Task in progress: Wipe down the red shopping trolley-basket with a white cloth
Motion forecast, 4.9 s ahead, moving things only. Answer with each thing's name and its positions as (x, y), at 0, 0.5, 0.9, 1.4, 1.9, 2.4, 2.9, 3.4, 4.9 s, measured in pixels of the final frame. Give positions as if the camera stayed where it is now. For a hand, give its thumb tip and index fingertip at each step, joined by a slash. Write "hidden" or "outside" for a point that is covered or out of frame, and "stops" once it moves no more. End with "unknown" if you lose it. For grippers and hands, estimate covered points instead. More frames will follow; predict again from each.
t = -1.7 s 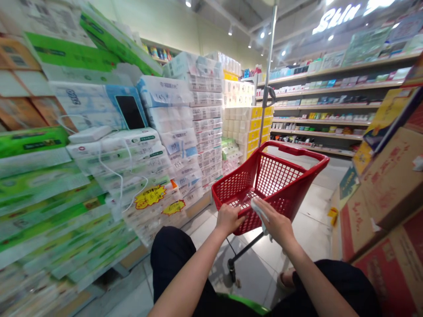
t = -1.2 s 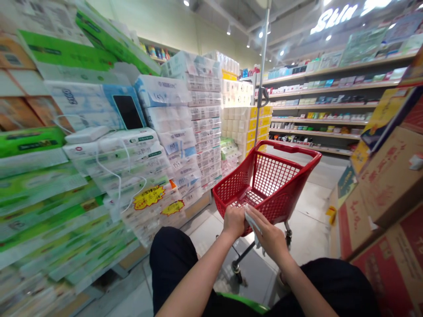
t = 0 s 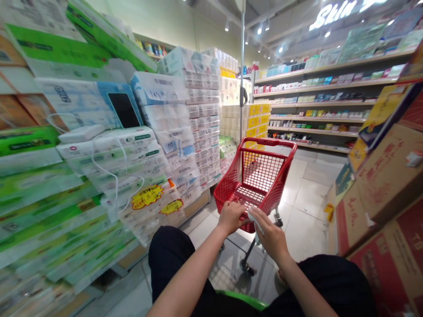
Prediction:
red shopping trolley: (255, 185) (251, 185) (245, 184) (239, 183) (240, 184) (244, 184) (246, 184) stops
white cloth: (255, 220) (275, 218) (252, 220) (249, 220) (268, 215) (268, 217) (254, 220) (255, 222) (246, 209)
left hand: (252, 220)/(245, 213) (245, 217)/(240, 212) (250, 217)/(247, 214) (246, 215)/(246, 213) (250, 217)/(244, 215) (251, 219)/(245, 216) (251, 217)/(247, 213) (252, 217)/(248, 214) (238, 208)/(244, 199)
right hand: (259, 223)/(250, 209) (279, 223)/(275, 206) (259, 227)/(251, 209) (253, 227)/(248, 209) (271, 219)/(268, 203) (272, 222)/(267, 206) (261, 228)/(254, 211) (260, 229)/(256, 211) (256, 212)/(253, 210)

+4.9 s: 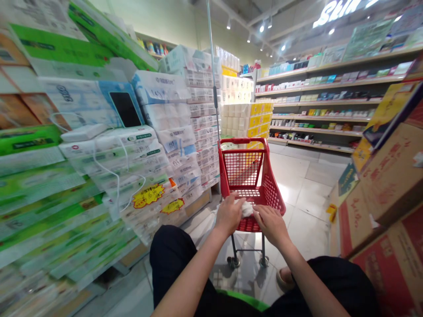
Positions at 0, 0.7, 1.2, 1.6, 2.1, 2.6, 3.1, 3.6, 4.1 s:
white cloth: (247, 210) (245, 224) (232, 205) (241, 206) (248, 211) (242, 203) (255, 220) (242, 203) (250, 214)
left hand: (239, 209)/(246, 200) (250, 222)/(254, 217) (233, 201)/(239, 195) (253, 222)/(253, 216) (257, 225)/(259, 218) (245, 207)/(250, 201) (260, 229)/(265, 221) (246, 210)/(251, 203) (252, 219)/(257, 212)
right hand: (257, 213)/(254, 211) (268, 219)/(264, 220) (266, 218)/(263, 221) (273, 216)/(272, 221) (262, 213)/(261, 217) (259, 218)/(262, 223) (263, 225)/(267, 227) (261, 225)/(268, 229) (264, 228)/(272, 233)

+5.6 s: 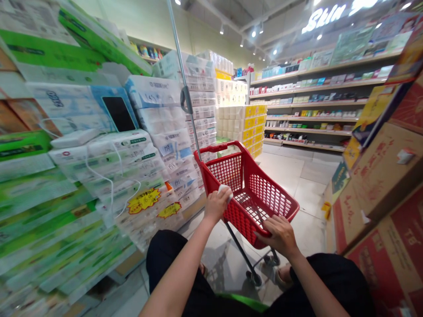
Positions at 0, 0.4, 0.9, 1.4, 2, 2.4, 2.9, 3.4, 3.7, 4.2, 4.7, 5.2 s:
white cloth: (225, 192) (242, 209) (230, 196) (251, 220) (258, 227) (255, 223) (254, 223) (232, 200) (246, 211) (220, 187) (227, 194) (226, 194)
left hand: (228, 200)/(234, 193) (247, 224)/(253, 214) (230, 205)/(237, 197) (256, 237)/(264, 227) (258, 240)/(261, 224) (256, 234)/(263, 226) (255, 233)/(264, 228) (237, 209)/(242, 204) (251, 222)/(258, 214) (219, 196)/(229, 188) (225, 204)/(235, 195) (228, 205)/(234, 195)
right hand: (259, 230)/(268, 233) (258, 228)/(265, 231) (255, 227)/(265, 231) (257, 227)/(263, 230) (259, 225)/(260, 227) (257, 226)/(258, 226) (255, 226)/(260, 228) (256, 227)/(266, 230) (260, 227)/(263, 224) (254, 221)/(258, 221) stops

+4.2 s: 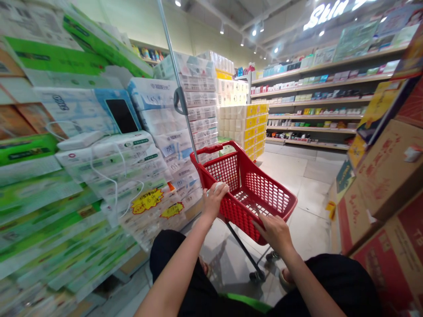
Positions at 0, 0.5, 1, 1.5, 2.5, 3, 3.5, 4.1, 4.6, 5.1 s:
white cloth: (221, 187) (228, 193) (228, 193) (216, 184) (220, 194) (243, 207) (238, 200) (236, 206) (243, 217) (249, 223)
left hand: (220, 196)/(230, 187) (226, 203)/(236, 194) (229, 204)/(235, 194) (216, 193)/(222, 183) (216, 203)/(220, 186) (243, 220)/(252, 208) (239, 213)/(245, 199) (237, 218)/(245, 205) (244, 232)/(255, 217) (250, 233)/(258, 220)
right hand: (255, 220)/(260, 220) (256, 220)/(261, 221) (254, 219)/(259, 221) (253, 219)/(258, 221) (252, 218)/(258, 221) (253, 219)/(255, 219) (263, 227)/(272, 222) (254, 224)/(262, 223) stops

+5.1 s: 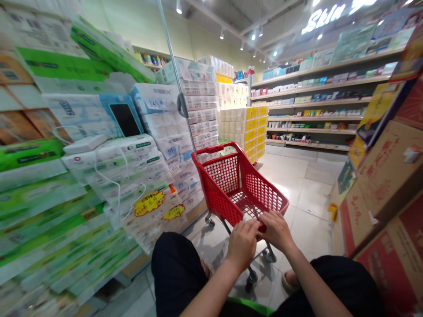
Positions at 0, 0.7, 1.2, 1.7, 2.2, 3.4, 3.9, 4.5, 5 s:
white cloth: (251, 225) (224, 195) (257, 230) (227, 196) (238, 204) (222, 187) (241, 201) (241, 212) (235, 206)
left hand: (252, 235)/(259, 222) (228, 205)/(233, 197) (255, 240)/(265, 227) (225, 205)/(233, 196) (239, 215)/(243, 203) (220, 195)/(227, 185) (234, 208)/(243, 198) (241, 224)/(249, 214) (234, 219)/(241, 207)
right hand: (256, 227)/(263, 226) (253, 229)/(263, 227) (259, 228)/(265, 228) (255, 230)/(265, 226) (247, 223)/(245, 207) (258, 219)/(252, 207) (259, 221)/(258, 214) (252, 229)/(258, 228) (251, 228)/(255, 229)

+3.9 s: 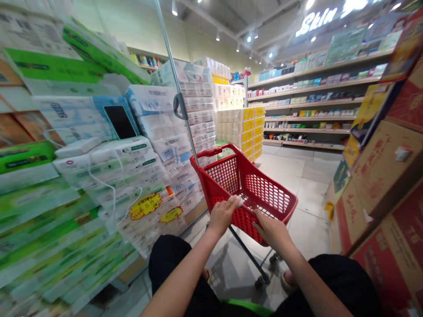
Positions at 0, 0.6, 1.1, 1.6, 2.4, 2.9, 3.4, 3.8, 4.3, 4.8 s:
red shopping trolley: (241, 193) (236, 192) (236, 191) (236, 191) (238, 192) (236, 191) (242, 190) (248, 191) (249, 189) (251, 190)
white cloth: (238, 202) (239, 213) (232, 207) (237, 212) (227, 203) (235, 211) (234, 210) (247, 227) (253, 224) (252, 233)
left hand: (231, 210)/(240, 199) (238, 225)/(246, 215) (232, 220)/(238, 208) (232, 214)/(240, 204) (224, 209)/(232, 199) (229, 222)/(237, 204) (227, 217)/(237, 207) (244, 240)/(250, 221) (253, 236)/(255, 215) (243, 230)/(245, 210)
right hand: (256, 222)/(255, 215) (250, 230)/(255, 229) (249, 229)/(253, 230) (247, 228)/(251, 229) (252, 240)/(254, 228) (253, 226)/(261, 224) (252, 227)/(260, 227) (254, 228)/(260, 227) (259, 229)/(255, 221) (252, 232)/(248, 220)

